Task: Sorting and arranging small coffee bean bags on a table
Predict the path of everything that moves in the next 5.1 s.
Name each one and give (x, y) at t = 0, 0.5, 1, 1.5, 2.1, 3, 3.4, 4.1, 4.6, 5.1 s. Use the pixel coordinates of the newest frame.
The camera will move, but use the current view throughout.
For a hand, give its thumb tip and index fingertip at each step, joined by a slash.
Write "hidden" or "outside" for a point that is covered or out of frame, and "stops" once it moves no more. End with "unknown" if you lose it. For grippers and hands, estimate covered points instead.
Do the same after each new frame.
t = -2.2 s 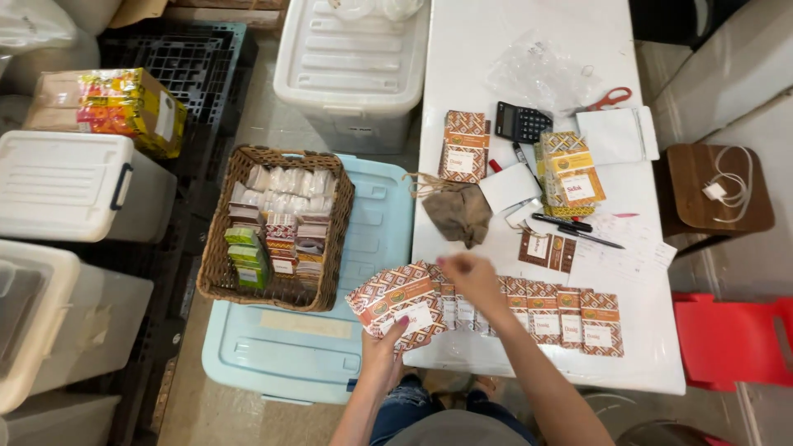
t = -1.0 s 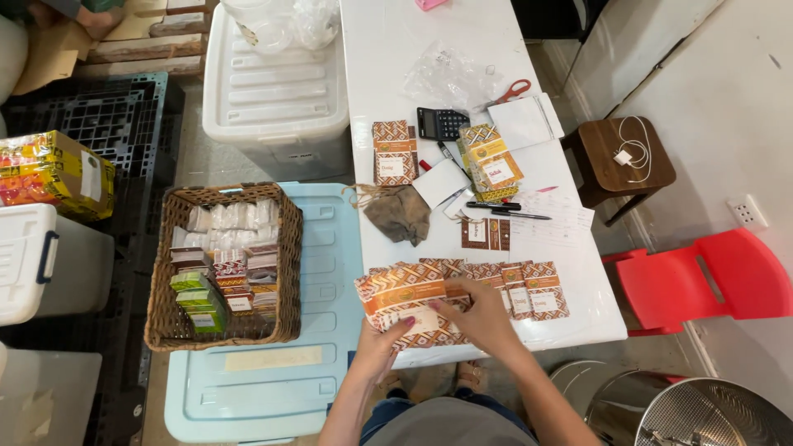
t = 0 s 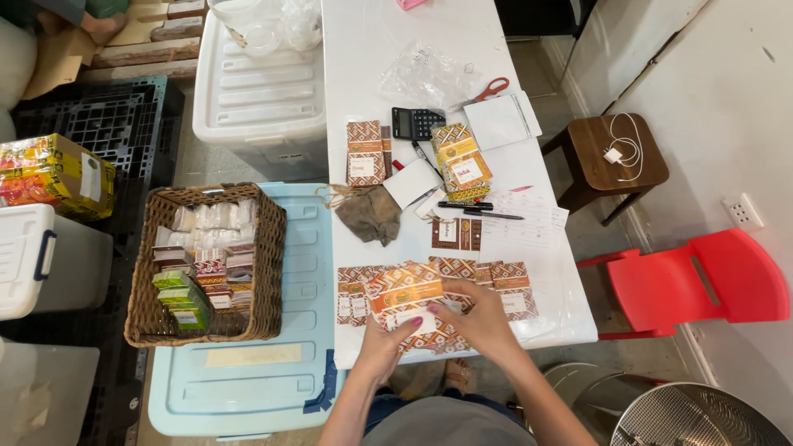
bunch of orange patterned coffee bags: (411, 305) (429, 308) (448, 312) (452, 307) (450, 308) (472, 305) (462, 304) (458, 314) (455, 327) (418, 334)
orange patterned coffee bag: hidden hidden hidden (546, 293) (544, 294) (532, 330) (517, 330) (535, 376) (528, 341) (530, 290)
left hand: (422, 323)/(409, 292) (445, 324)/(426, 293) (460, 327)/(442, 302) (466, 324)/(445, 296) (459, 321)/(440, 297) (486, 320)/(468, 297) (474, 317)/(455, 295) (474, 325)/(459, 311) (464, 330)/(453, 326) (428, 339)/(405, 330)
right hand: (429, 307)/(439, 288) (466, 302)/(456, 287) (498, 299)/(479, 286) (535, 284)/(550, 236) (534, 291)/(554, 236) (503, 303)/(496, 300) (509, 303)/(493, 290) (510, 357)/(516, 301) (525, 325)/(513, 308) (528, 280)/(518, 260)

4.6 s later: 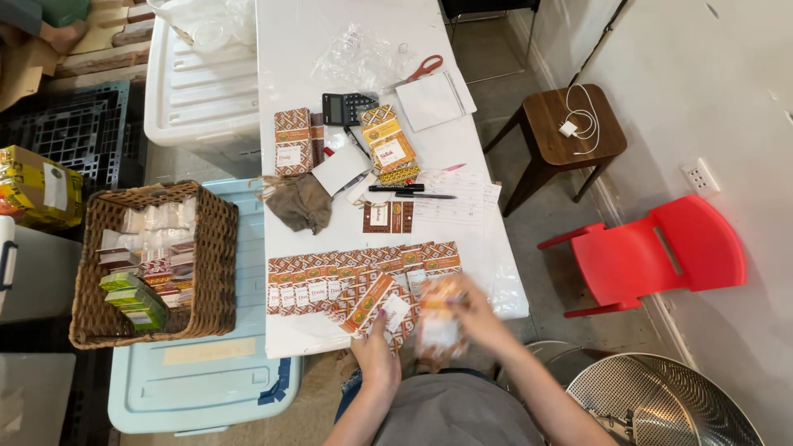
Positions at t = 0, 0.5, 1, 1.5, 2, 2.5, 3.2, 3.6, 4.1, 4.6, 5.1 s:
bunch of orange patterned coffee bags: (377, 310) (342, 319) (293, 332) (232, 333) (253, 301) (260, 292) (240, 293) (245, 289) (256, 289) (231, 281) (239, 280)
orange patterned coffee bag: (440, 318) (464, 269) stops
left hand: (383, 312)/(377, 309) (348, 323)/(331, 316) (298, 336)/(283, 332) (235, 339)/(229, 329) (255, 315)/(254, 297) (256, 308)/(260, 285) (249, 305)/(249, 283) (250, 303)/(253, 282) (251, 304)/(251, 282) (230, 297)/(230, 275) (242, 299)/(242, 275)
right hand: (449, 304)/(437, 288) (469, 258)/(460, 240) (371, 241)/(368, 242) (321, 205)/(329, 208) (279, 283)/(273, 291) (285, 280)/(288, 278) (325, 269)/(319, 219) (304, 275)/(301, 258) (280, 283)/(280, 285) (302, 263)/(293, 218) (244, 283)/(259, 265)

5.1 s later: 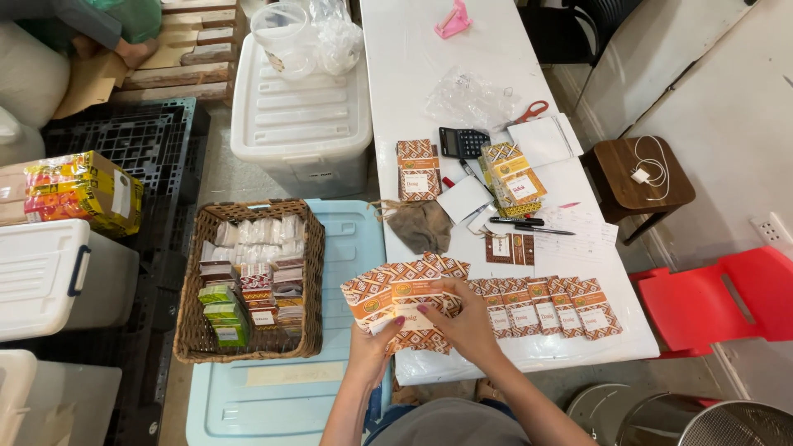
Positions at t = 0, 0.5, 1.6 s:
right hand: (421, 304)/(430, 287) (417, 309)/(417, 290) (449, 298)/(441, 294)

